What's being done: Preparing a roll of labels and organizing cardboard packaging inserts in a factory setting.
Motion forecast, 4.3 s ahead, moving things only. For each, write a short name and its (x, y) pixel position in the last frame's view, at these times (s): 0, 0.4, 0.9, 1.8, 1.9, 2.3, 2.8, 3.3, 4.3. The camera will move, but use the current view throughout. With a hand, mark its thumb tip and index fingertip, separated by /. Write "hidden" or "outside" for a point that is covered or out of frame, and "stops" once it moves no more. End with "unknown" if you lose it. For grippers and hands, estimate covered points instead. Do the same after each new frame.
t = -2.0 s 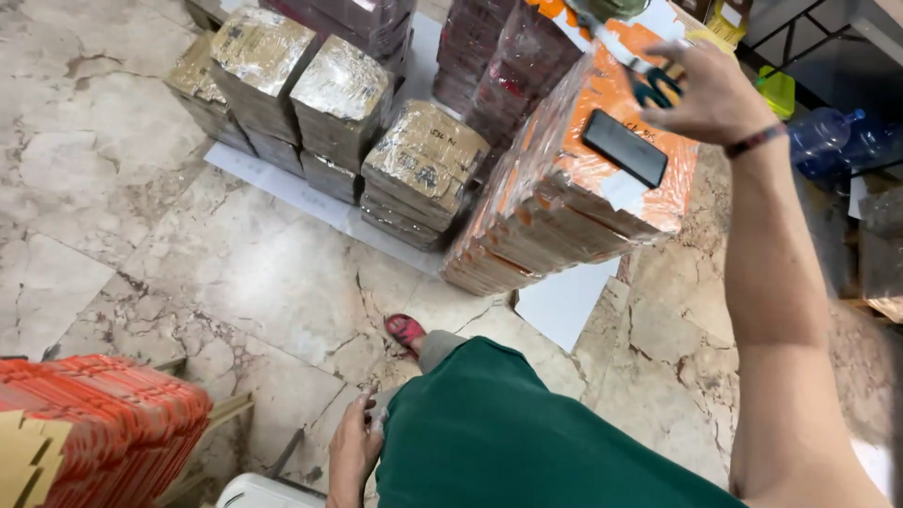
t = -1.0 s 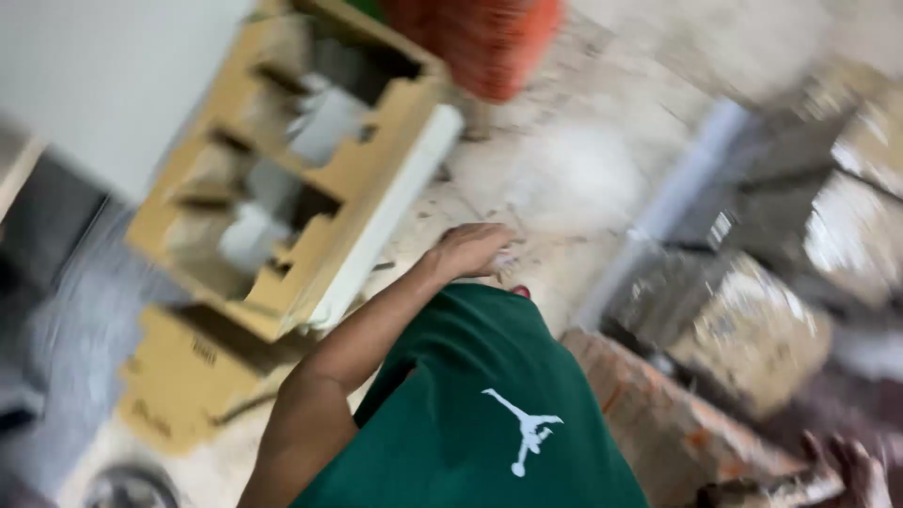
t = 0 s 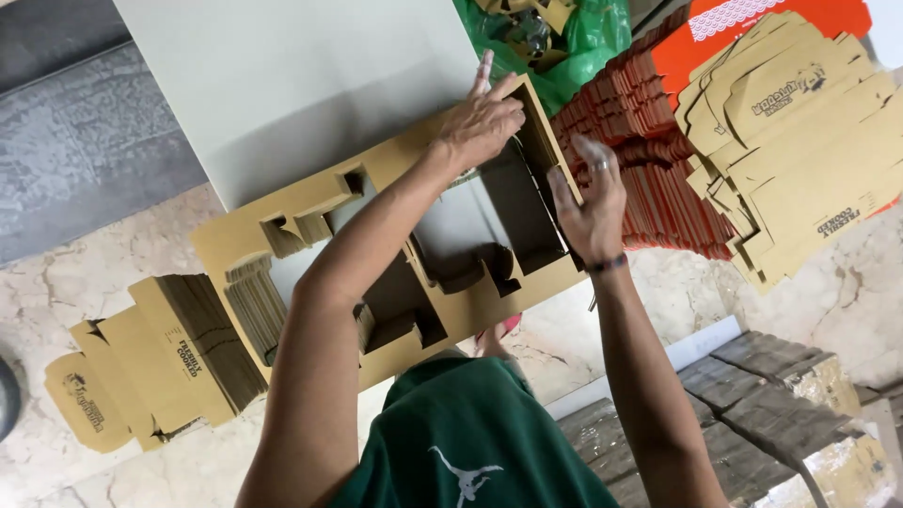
green plastic twine piece: (473, 172) (507, 176) (550, 211) (499, 129) (493, 136) (469, 178) (462, 179) (462, 179) (497, 91)
left hand: (493, 122)/(510, 126) (521, 121)/(513, 139) (486, 197)/(495, 203) (497, 48)/(506, 44) (488, 60)/(503, 52) (481, 75)/(504, 88) (483, 83)/(507, 93) (500, 79)/(514, 86) (494, 104)/(489, 91)
right hand: (556, 173)/(573, 146) (591, 146)/(599, 121) (576, 235)/(569, 237) (498, 152)/(490, 151) (495, 157)/(492, 154) (494, 164)/(490, 148) (489, 162)/(493, 157) (484, 167)/(488, 168) (519, 90)/(513, 113)

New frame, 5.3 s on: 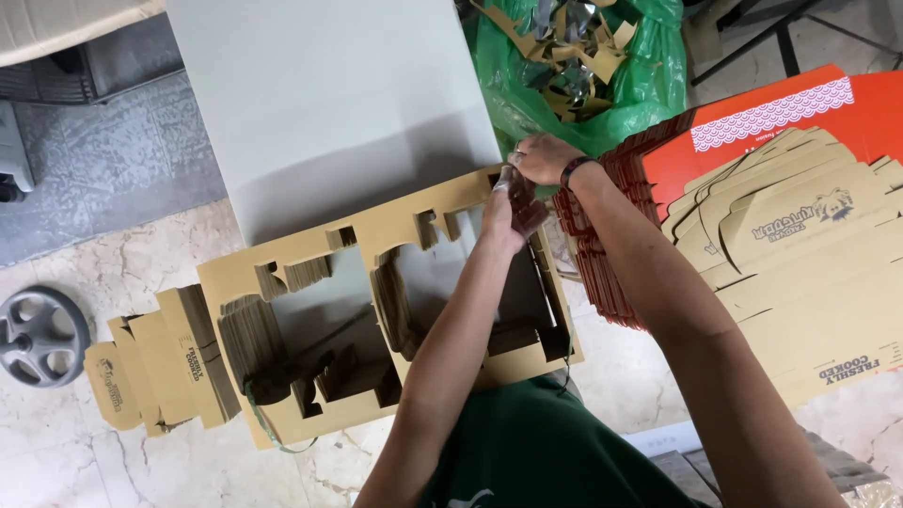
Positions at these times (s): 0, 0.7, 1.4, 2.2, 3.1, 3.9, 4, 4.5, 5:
green plastic twine piece: (511, 169) (517, 180) (508, 167) (531, 184) (505, 162) (503, 167) (505, 167) (518, 156) (524, 151)
left hand: (509, 168)/(525, 188) (524, 175)/(529, 184) (502, 188)/(505, 192) (513, 193)/(511, 202) (500, 144)/(515, 144) (500, 174)/(498, 173) (499, 174)/(495, 179) (504, 148)/(507, 164) (502, 121)/(501, 141)
right hand: (510, 153)/(516, 153) (511, 150)/(524, 157) (506, 132)/(503, 148) (530, 181)/(534, 189) (514, 159)/(519, 163) (511, 162)/(509, 164) (512, 162)/(510, 164) (517, 160)/(515, 168) (548, 169)/(544, 174)

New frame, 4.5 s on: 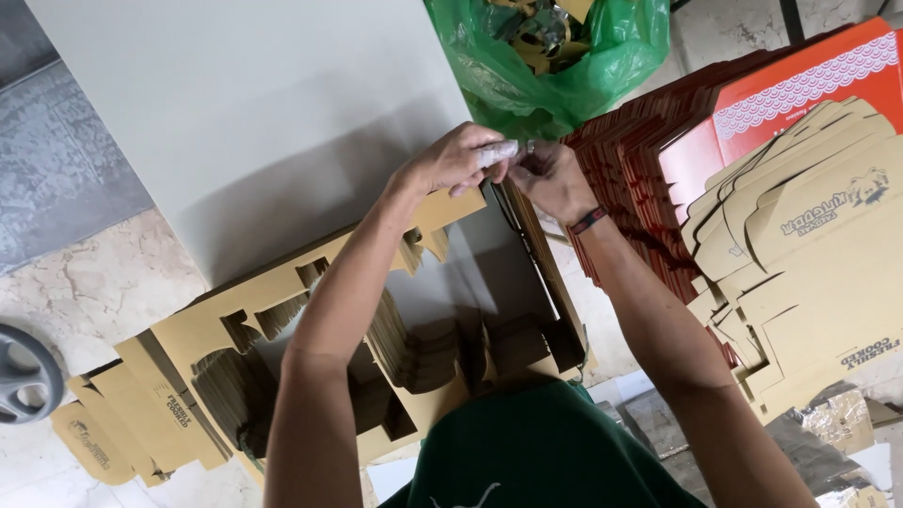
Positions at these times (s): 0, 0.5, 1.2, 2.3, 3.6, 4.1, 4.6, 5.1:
green plastic twine piece: (514, 159) (521, 154) (505, 143) (506, 180) (506, 179) (502, 174) (508, 156) (503, 162)
left hand: (497, 152)/(502, 172) (494, 124)/(495, 149) (481, 145)/(482, 160) (505, 108)/(519, 123) (486, 175)/(494, 183) (497, 143)/(504, 142) (492, 164)/(501, 155) (493, 164)/(494, 156)
right hand: (512, 162)/(510, 172) (549, 170)/(545, 176) (522, 172)/(520, 183) (509, 192)/(507, 191) (514, 158)/(508, 160) (506, 162)/(503, 169) (511, 153)/(513, 145) (503, 164)/(518, 171)

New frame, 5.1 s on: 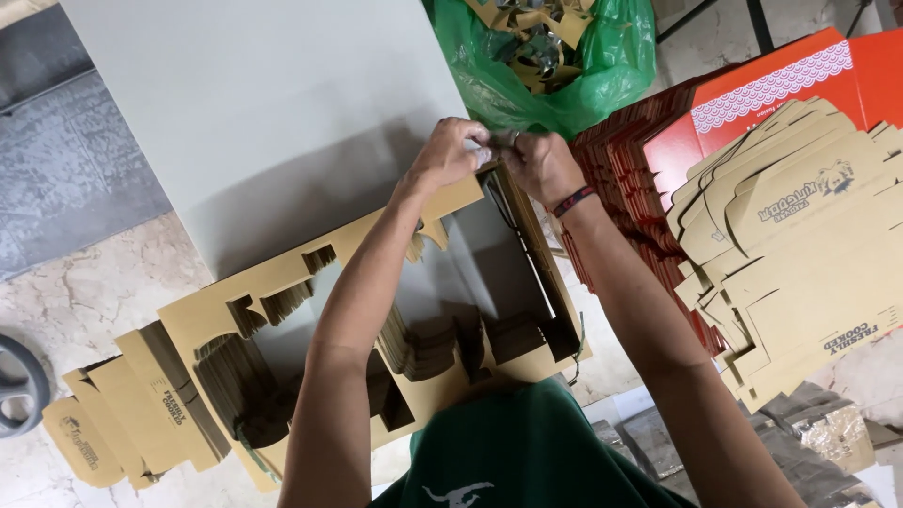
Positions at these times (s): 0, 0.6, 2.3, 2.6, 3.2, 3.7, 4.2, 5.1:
green plastic twine piece: (498, 150) (501, 153) (514, 141) (509, 151) (506, 168) (487, 218) (487, 218) hidden
green plastic twine strip: hidden hidden (267, 452) (267, 452) (267, 452) (267, 452) (274, 437) outside
left hand: (489, 155)/(490, 148) (500, 156)/(503, 145) (520, 89)/(529, 98) (520, 91)/(536, 85) (518, 110)/(529, 105) (374, 254)/(350, 228) (294, 471)/(266, 472) outside
right hand: (498, 150)/(511, 157) (508, 144)/(503, 146) (519, 175)/(513, 168) (517, 180)/(510, 169) (513, 194)/(509, 191) (531, 329)/(520, 316) unknown

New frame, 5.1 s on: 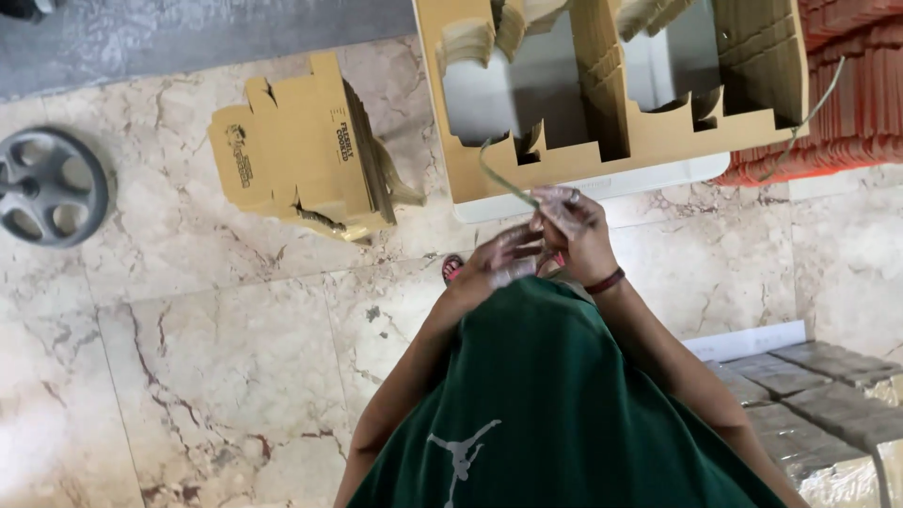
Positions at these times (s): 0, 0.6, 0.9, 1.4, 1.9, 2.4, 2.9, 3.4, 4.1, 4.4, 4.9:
green plastic twine strip: (519, 193) (587, 179) (626, 149) (669, 120) (704, 129) (636, 160) (626, 137) (609, 132) (607, 99) (636, 82) (625, 97)
left hand: (534, 263)/(535, 229) (597, 214)/(596, 204) (621, 190)/(621, 177) (664, 171)/(669, 161) (639, 199)/(652, 184) (630, 185)/(642, 167) (599, 185)/(603, 145) (599, 159)/(601, 110) (598, 120)/(608, 60) (601, 116)/(612, 65) (612, 132)/(614, 76)
right hand: (546, 197)/(537, 186) (623, 213)/(607, 194) (625, 171)/(636, 155) (680, 124)/(690, 116) (753, 74)/(763, 72) (661, 148)/(649, 146) (613, 156)/(631, 144) (607, 152)/(622, 123) (613, 115)/(626, 85) (621, 110)/(653, 70) (623, 119)/(662, 76)

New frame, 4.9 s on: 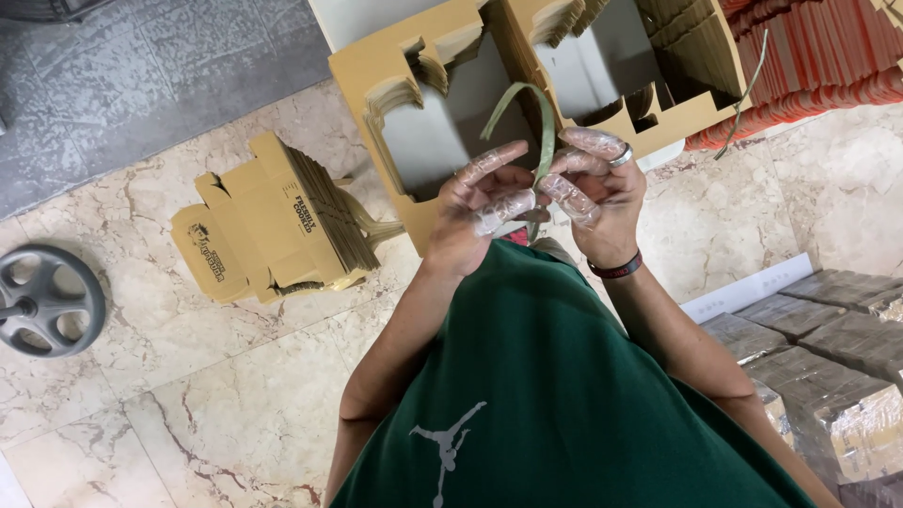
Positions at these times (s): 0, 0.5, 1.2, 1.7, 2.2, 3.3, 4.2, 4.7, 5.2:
green plastic twine strip: (546, 148) (534, 159) (540, 155) (548, 145) (516, 156) (365, 202) (438, 195) (451, 194) (453, 185)
left hand: (536, 198)/(524, 143) (528, 200)/(524, 158) (508, 195)/(511, 174) (518, 199)/(516, 175) (513, 205)/(511, 190) (369, 240)/(389, 223) (448, 251)/(440, 232) (452, 239)/(444, 223) (455, 236)/(442, 207)
right hand: (545, 179)/(572, 131) (542, 181)/(563, 131) (529, 186)/(542, 152) (531, 183)/(545, 149) (526, 189)/(538, 144) (393, 244)/(381, 230) (448, 227)/(442, 184) (462, 231)/(459, 184) (461, 218)/(463, 180)

